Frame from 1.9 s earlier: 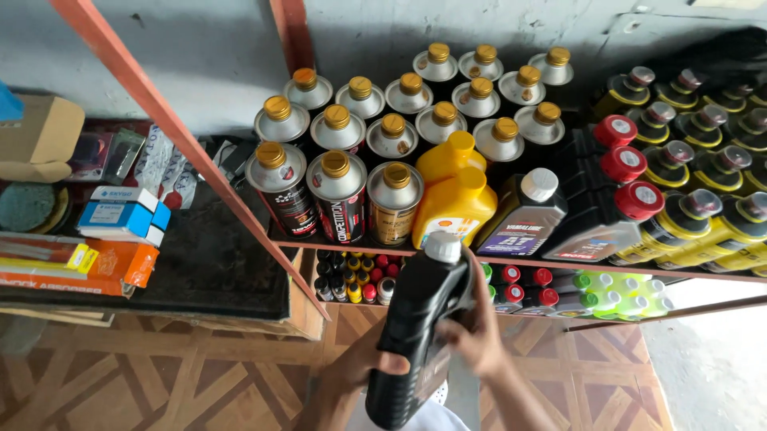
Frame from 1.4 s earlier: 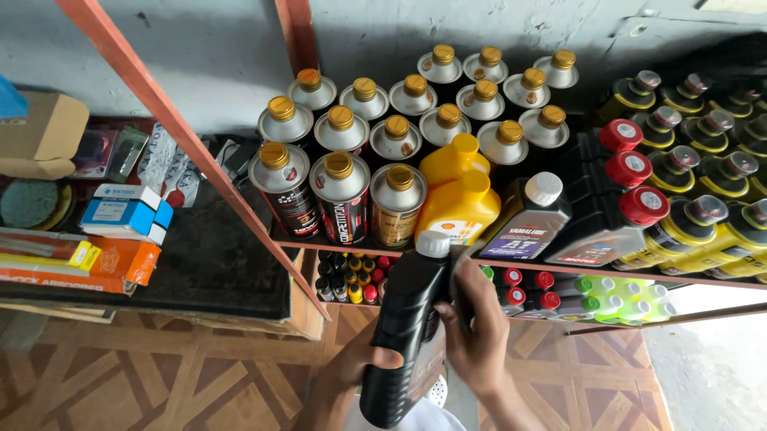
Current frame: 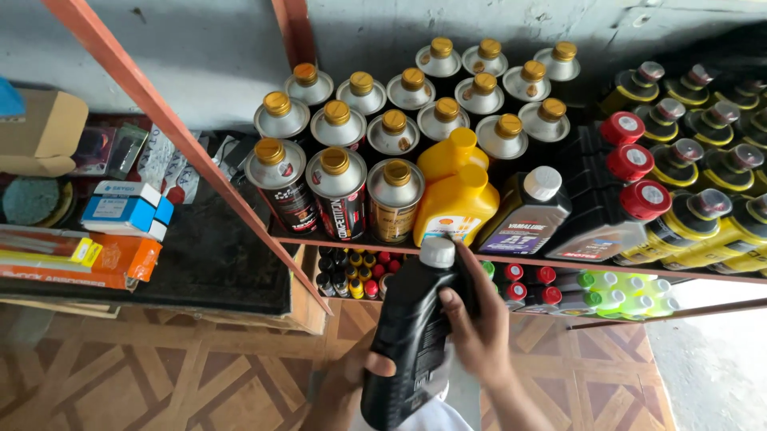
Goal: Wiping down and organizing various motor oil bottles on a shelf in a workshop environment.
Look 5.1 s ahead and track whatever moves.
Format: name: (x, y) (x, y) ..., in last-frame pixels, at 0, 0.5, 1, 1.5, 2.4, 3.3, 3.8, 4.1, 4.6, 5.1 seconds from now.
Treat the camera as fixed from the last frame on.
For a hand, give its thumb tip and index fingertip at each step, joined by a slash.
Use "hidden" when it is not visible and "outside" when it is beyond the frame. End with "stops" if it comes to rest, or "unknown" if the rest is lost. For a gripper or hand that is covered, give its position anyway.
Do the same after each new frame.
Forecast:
black Yamalube oil bottle with white cap: (412, 335) (426, 352) (410, 298) (416, 288) (445, 306) (447, 321) (435, 271) (427, 267) (444, 293) (497, 317)
dark grey wiping cloth: (465, 285) (460, 281) (448, 306) (462, 296) (492, 273) (491, 289) (442, 331) (470, 327) hidden hidden
left hand: (384, 370)/(422, 327) (393, 390)/(437, 338) (388, 348)/(409, 299) (422, 354)/(421, 291) (443, 325)/(432, 267) (447, 338)/(436, 292) (432, 293)/(408, 242) (427, 292)/(406, 246) (432, 317)/(441, 248) (466, 327)/(500, 250)
right hand: (441, 297)/(453, 248) (464, 317)/(467, 257) (423, 373)/(445, 305) (453, 363)/(440, 300) (477, 375)/(478, 254) (464, 338)/(476, 253) (475, 350)/(437, 317) (485, 346)/(467, 296) (500, 305)/(470, 288) (491, 313)/(476, 296)

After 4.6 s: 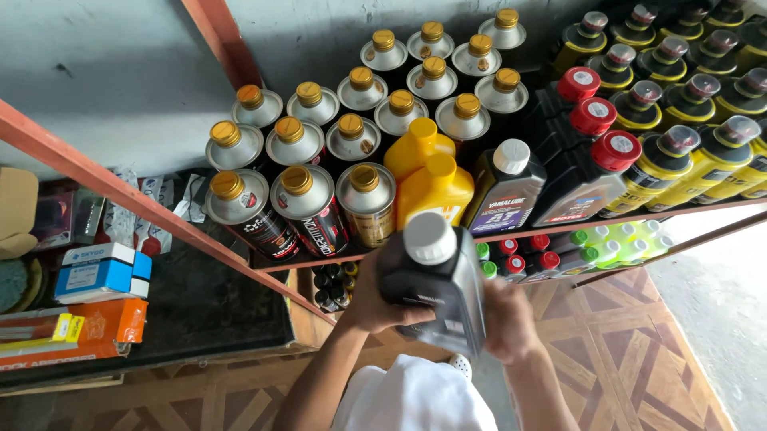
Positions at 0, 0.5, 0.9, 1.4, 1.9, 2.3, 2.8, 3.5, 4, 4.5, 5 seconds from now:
black Yamalube oil bottle with white cap: (433, 287) (489, 300) (494, 243) (481, 241) (547, 266) (733, 164) (656, 34) (587, 68) (552, 98) (532, 124) (519, 127)
left hand: (425, 313)/(421, 243) (458, 318)/(478, 234) (521, 321)/(476, 226) (490, 279)/(463, 228) (540, 309)/(524, 256) (633, 247)/(689, 124) (580, 94)/outside (509, 193)/(500, 111) (508, 199)/(504, 120) (494, 201)/(519, 134) (505, 198)/(521, 130)
right hand: (494, 284)/(463, 273) (487, 294)/(471, 279) (478, 303)/(489, 272) (531, 279)/(522, 282) (555, 308)/(563, 210) (714, 219)/(747, 89) (614, 75)/outside (569, 98)/(573, 29) (543, 128)/(533, 72) (529, 141)/(510, 111) (515, 137)/(494, 116)

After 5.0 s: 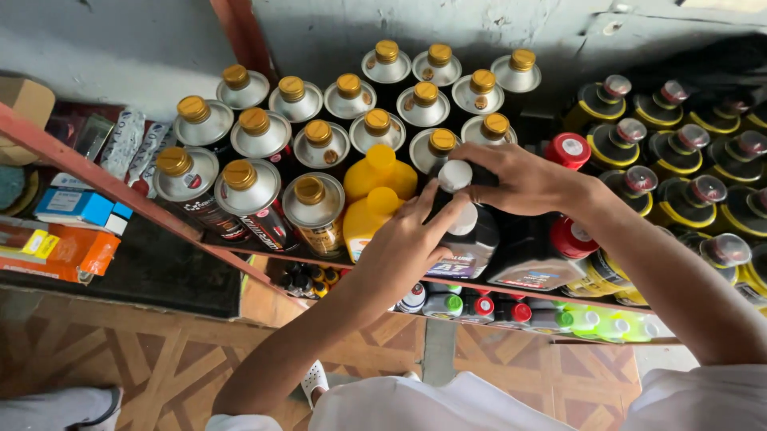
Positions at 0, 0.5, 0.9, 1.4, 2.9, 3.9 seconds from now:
left hand: (443, 254)/(468, 190) (436, 251)/(463, 186) (436, 254)/(463, 187) (430, 255)/(452, 170) (432, 277)/(438, 217) (319, 357)/(310, 355)
right hand: (463, 193)/(449, 164) (460, 190)/(444, 154) (463, 195)/(451, 159) (484, 198)/(471, 162) (523, 302)/(537, 288) (448, 362)/(460, 363)

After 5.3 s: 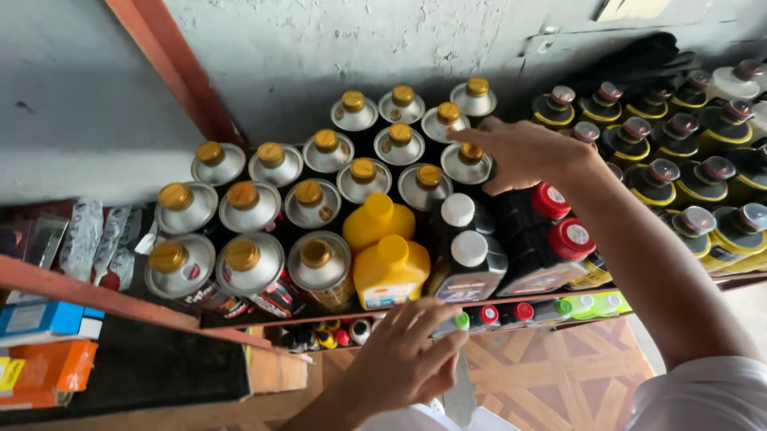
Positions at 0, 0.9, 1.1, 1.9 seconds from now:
gold metal oil can with gold cap: (425, 190) (413, 196) (416, 194) (418, 172)
left hand: (451, 354)/(461, 329) (413, 326)/(419, 304) (424, 330)/(427, 306) (421, 334)/(425, 311)
right hand: (500, 193)/(451, 135) (418, 220)/(434, 183) (419, 224)/(439, 194) (425, 191)/(426, 134)

